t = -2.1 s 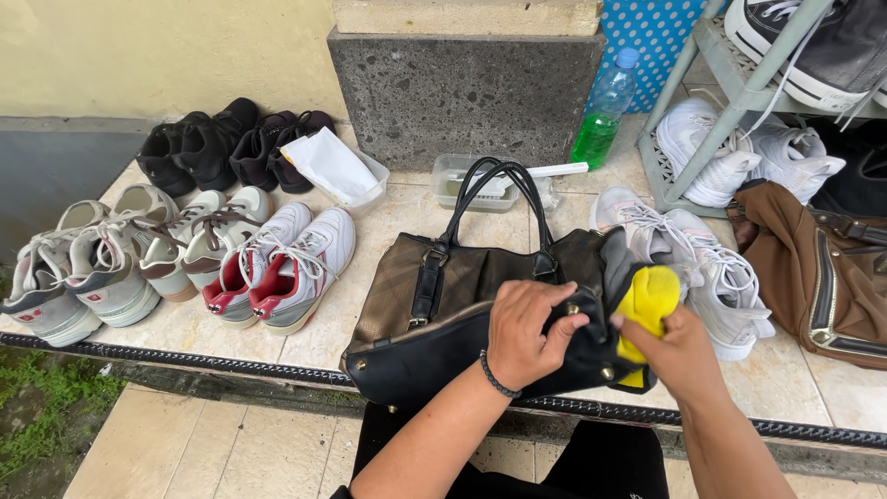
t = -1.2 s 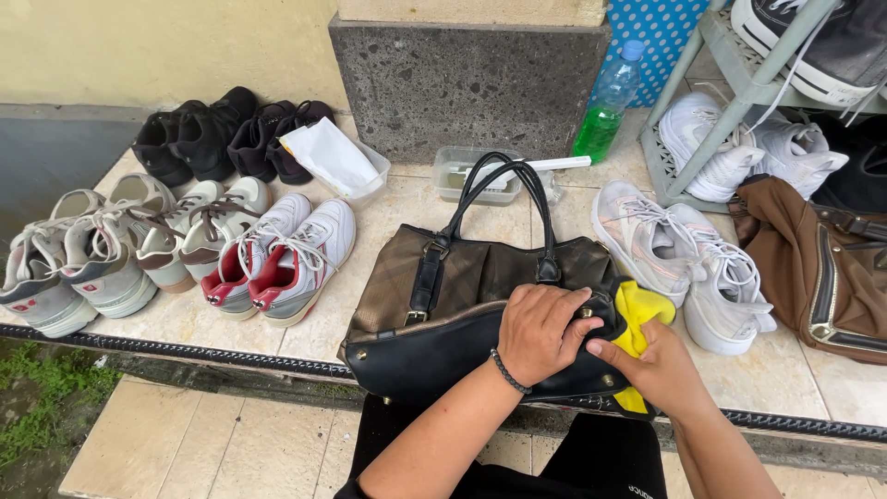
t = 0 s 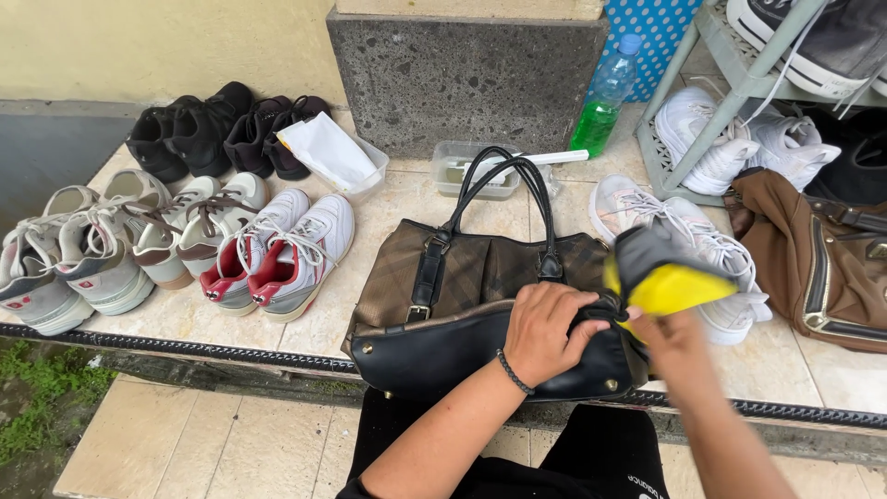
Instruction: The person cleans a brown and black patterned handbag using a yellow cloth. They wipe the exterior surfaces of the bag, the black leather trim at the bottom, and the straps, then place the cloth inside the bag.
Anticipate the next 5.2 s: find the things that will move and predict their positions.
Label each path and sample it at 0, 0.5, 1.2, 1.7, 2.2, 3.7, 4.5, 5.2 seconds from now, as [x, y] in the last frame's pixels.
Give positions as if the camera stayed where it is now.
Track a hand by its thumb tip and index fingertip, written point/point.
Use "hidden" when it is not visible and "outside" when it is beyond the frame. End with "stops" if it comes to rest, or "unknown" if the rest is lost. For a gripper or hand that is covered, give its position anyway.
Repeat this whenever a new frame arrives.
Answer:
brown and black plaid handbag: [488, 309] [502, 338] [502, 338] [502, 338] [502, 338] [511, 322] [511, 316] [510, 313]
yellow and grey cloth: [665, 280] [626, 282] [552, 224] [579, 257] [549, 375] [526, 368] [530, 379] [528, 380]
left hand: [604, 322]/[595, 297] [574, 382]/[546, 282] [541, 232]/[530, 205] [511, 288]/[516, 241] [398, 373]/[417, 386] [453, 340]/[427, 329] [461, 400]/[464, 350] [461, 393]/[443, 342]
right hand: [627, 308]/[630, 286] [649, 290]/[651, 245] [661, 226]/[699, 158] [645, 209]/[646, 208] [657, 450]/[614, 430] [576, 374]/[593, 351] [595, 404]/[572, 355] [597, 402]/[584, 354]

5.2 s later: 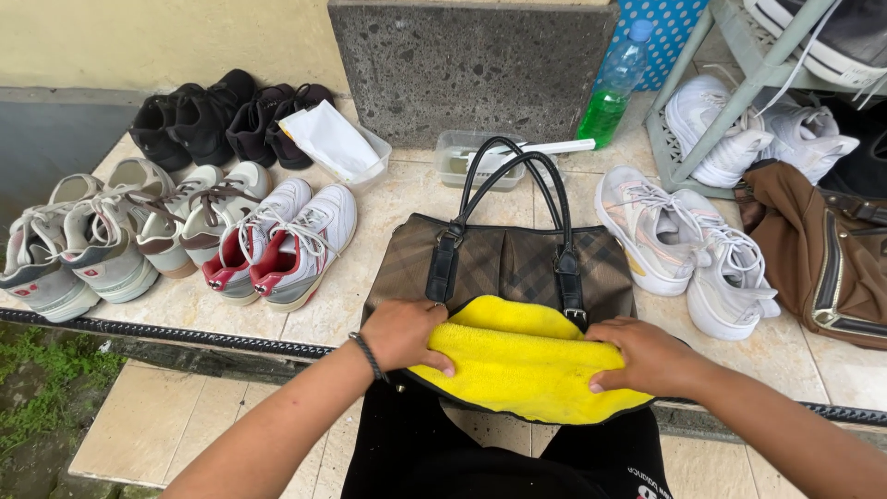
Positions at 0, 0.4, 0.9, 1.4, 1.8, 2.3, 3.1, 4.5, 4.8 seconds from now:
yellow and grey cloth: [524, 363] [519, 342] [518, 342] [521, 339] [523, 342] [526, 339] [527, 336] [519, 340] [520, 338]
left hand: [456, 375]/[440, 325] [493, 347]/[484, 319] [456, 341]/[444, 313] [485, 341]/[473, 314] [467, 338]/[455, 312] [489, 342]/[479, 314] [478, 325]/[485, 308] [457, 329]/[451, 313] [484, 345]/[478, 306]
right hand: [592, 385]/[581, 338] [524, 350]/[523, 316] [581, 363]/[566, 318] [547, 350]/[535, 310] [572, 359]/[558, 315] [552, 351]/[545, 317] [546, 346]/[547, 320] [563, 357]/[560, 329] [554, 343]/[558, 330]

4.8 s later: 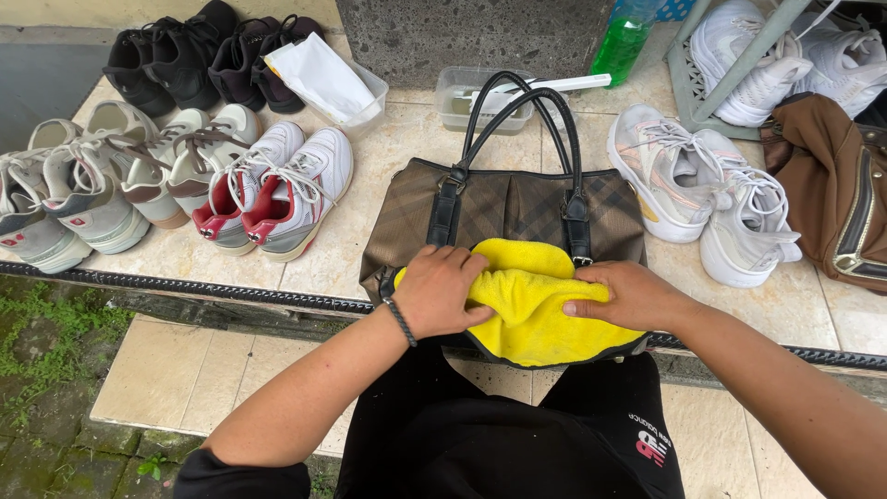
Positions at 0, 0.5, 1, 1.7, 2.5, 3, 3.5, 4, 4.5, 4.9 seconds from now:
left hand: [489, 309]/[482, 269] [498, 298]/[485, 276] [499, 298]/[484, 277] [499, 298]/[484, 277] [500, 298]/[484, 276] [500, 298]/[484, 277] [499, 291]/[487, 275] [528, 303]/[512, 277] [503, 305]/[505, 282] [442, 327]/[427, 283]
right hand: [563, 308]/[567, 294] [562, 309]/[568, 292] [562, 309]/[568, 292] [562, 307]/[568, 292] [562, 308]/[568, 292] [562, 308]/[568, 291] [563, 303]/[565, 289] [555, 305]/[555, 289] [565, 316]/[552, 283] [611, 344]/[592, 297]

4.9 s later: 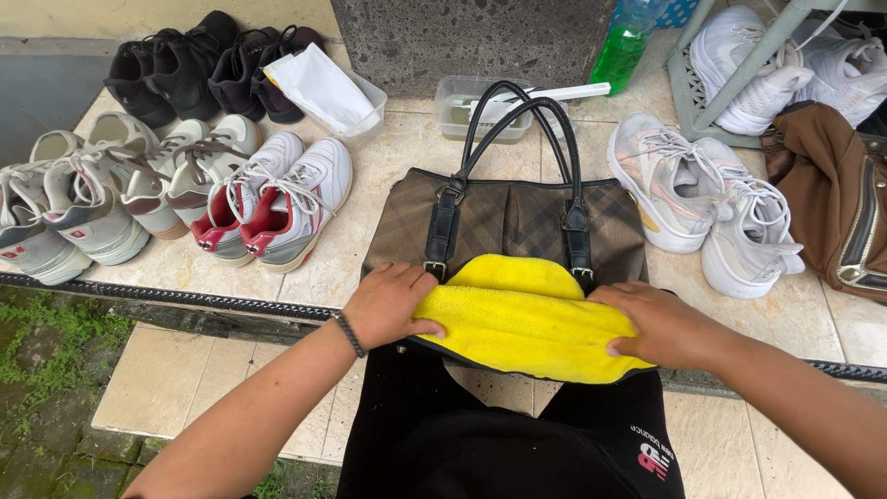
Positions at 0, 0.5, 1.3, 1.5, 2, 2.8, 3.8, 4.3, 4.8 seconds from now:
brown and black plaid handbag: [506, 259] [509, 262] [507, 260] [508, 260] [505, 262] [506, 263] [508, 264] [514, 281] [509, 278]
yellow and grey cloth: [524, 322] [438, 302] [484, 310] [445, 306] [478, 309] [480, 311] [531, 322] [545, 252] [520, 193]
left hand: [443, 334]/[428, 289] [438, 294]/[421, 276] [437, 297]/[421, 274] [434, 298]/[422, 267] [427, 287]/[415, 263] [437, 285]/[421, 266] [495, 318]/[482, 286] [516, 276]/[485, 236] [481, 249]/[446, 193]
right hand: [613, 350]/[593, 303] [444, 300]/[436, 272] [515, 325]/[500, 285] [460, 313]/[443, 276] [521, 325]/[505, 286] [506, 324]/[497, 282] [543, 329]/[552, 293] [565, 279]/[586, 251] [531, 197]/[534, 177]

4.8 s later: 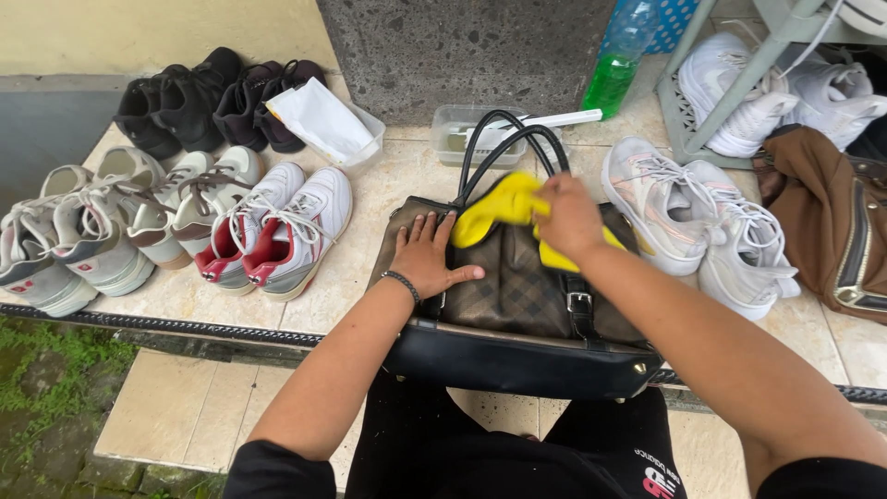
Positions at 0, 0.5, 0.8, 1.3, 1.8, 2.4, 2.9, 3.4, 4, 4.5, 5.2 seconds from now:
brown and black plaid handbag: [516, 298] [513, 301] [512, 304] [511, 305] [513, 308] [510, 307] [525, 307] [527, 309] [535, 320] [530, 321] [521, 311]
yellow and grey cloth: [524, 213] [510, 238] [546, 252] [508, 232] [522, 288] [504, 291] [503, 235] [583, 315] [609, 290] [616, 331] [593, 318]
left hand: [487, 271]/[451, 215] [480, 249]/[445, 220] [472, 238]/[445, 224] [461, 243]/[448, 225] [462, 242]/[448, 227] [454, 242]/[450, 226] [401, 222]/[386, 205] [409, 229]/[399, 212] [470, 238]/[454, 220] [472, 226]/[463, 217] [476, 218]/[476, 202]
right hand: [535, 217]/[537, 197] [524, 243]/[521, 230] [499, 287]/[499, 273] [500, 256]/[507, 231] [534, 326]/[522, 304] [493, 330]/[489, 318] [489, 219]/[491, 195] [588, 321]/[569, 326] [611, 281]/[592, 257] [598, 313]/[605, 337] [474, 235]/[492, 202]

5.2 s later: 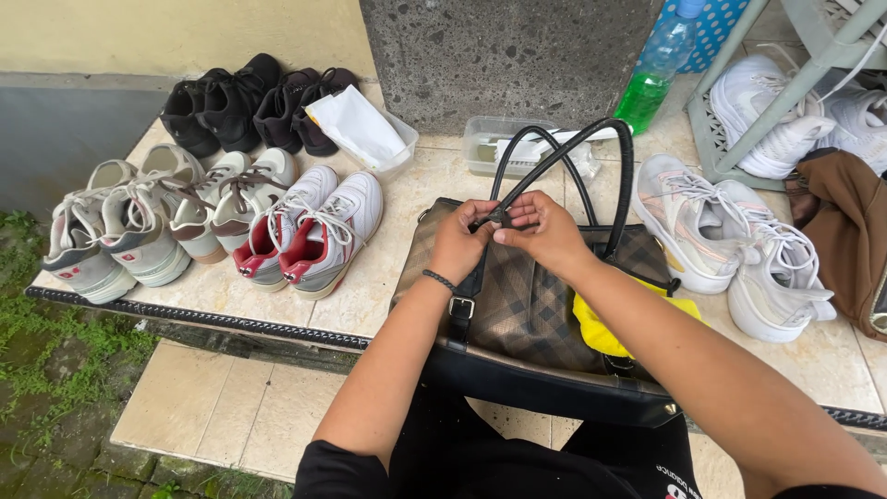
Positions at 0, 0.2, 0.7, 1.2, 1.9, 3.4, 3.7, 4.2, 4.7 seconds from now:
yellow and grey cloth: [610, 322] [610, 322] [610, 322] [610, 322] [621, 324] [568, 210] [681, 186] [596, 215] [600, 228]
left hand: [497, 221]/[497, 205] [503, 221]/[500, 206] [495, 216]/[499, 206] [497, 218]/[500, 212] [486, 211]/[490, 205] [494, 225]/[489, 219] [498, 215]/[503, 205] [522, 192]/[529, 198] [555, 173]/[551, 178]
right hand: [496, 236]/[513, 206] [501, 211]/[511, 205] [501, 212]/[510, 207] [505, 207]/[510, 208] [598, 334]/[599, 295] [605, 137]/[597, 148] [751, 115]/[755, 112] [582, 167]/[560, 160] [579, 180]/[583, 170]

